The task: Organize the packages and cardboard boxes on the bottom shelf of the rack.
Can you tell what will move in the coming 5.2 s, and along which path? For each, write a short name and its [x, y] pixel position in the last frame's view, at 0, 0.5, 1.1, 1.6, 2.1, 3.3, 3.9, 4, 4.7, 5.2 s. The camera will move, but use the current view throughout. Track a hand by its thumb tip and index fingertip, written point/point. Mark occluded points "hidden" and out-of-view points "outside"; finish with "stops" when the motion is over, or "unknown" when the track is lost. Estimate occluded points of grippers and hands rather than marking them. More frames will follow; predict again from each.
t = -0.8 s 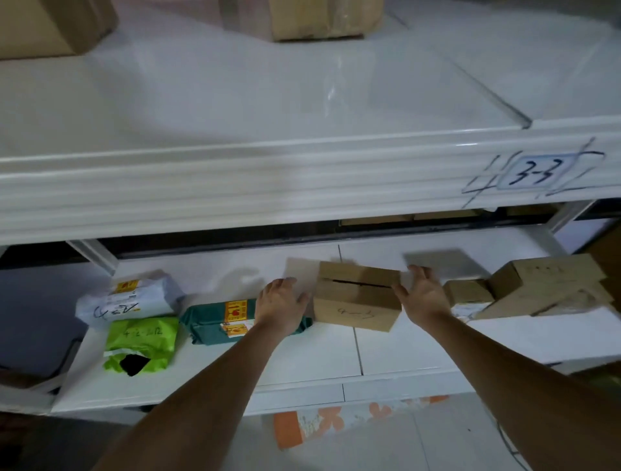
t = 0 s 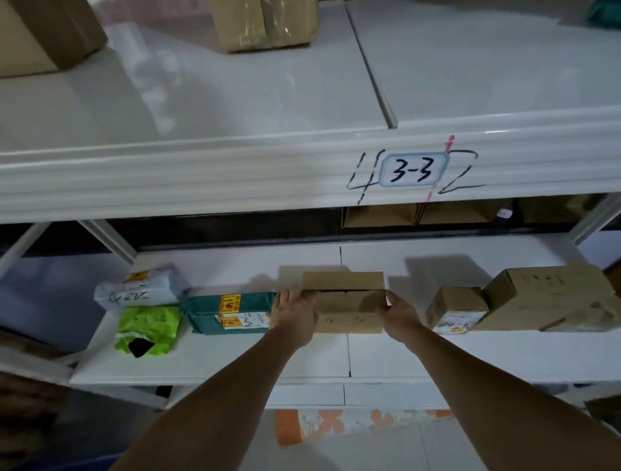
left hand: [316, 310]/[315, 289] [292, 314]/[283, 285] [213, 385]/[202, 343] outside outside outside [0, 408]/[21, 379] [9, 405]/[28, 380] [63, 371]/[75, 351] [120, 352]/[128, 329]
right hand: [379, 300]/[379, 292] [371, 309]/[383, 290] [331, 373]/[345, 329] outside/[339, 448] outside outside/[103, 445] [65, 416]/[113, 374] [70, 412]/[116, 373] [104, 383]/[137, 360] [142, 355]/[158, 332]

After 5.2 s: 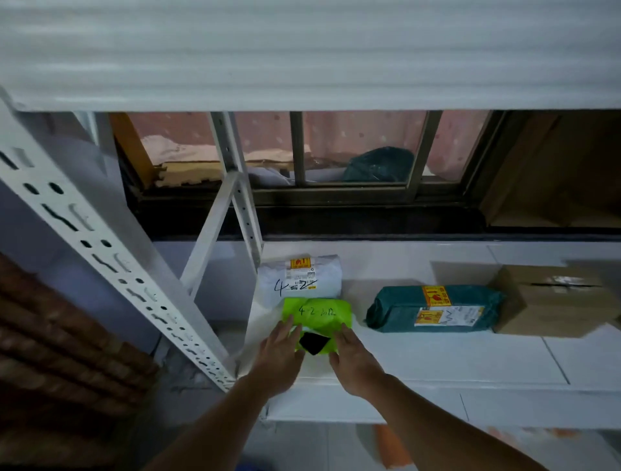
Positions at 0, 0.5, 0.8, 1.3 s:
lime green mailer bag: [316, 323] [306, 321] [305, 316] [305, 310]
left hand: [301, 346]/[299, 321] [291, 346]/[285, 323] [290, 353]/[284, 342] [286, 336]/[285, 321]
right hand: [331, 350]/[335, 326] [317, 347]/[320, 323] [318, 342]/[319, 318] [320, 332]/[319, 313]

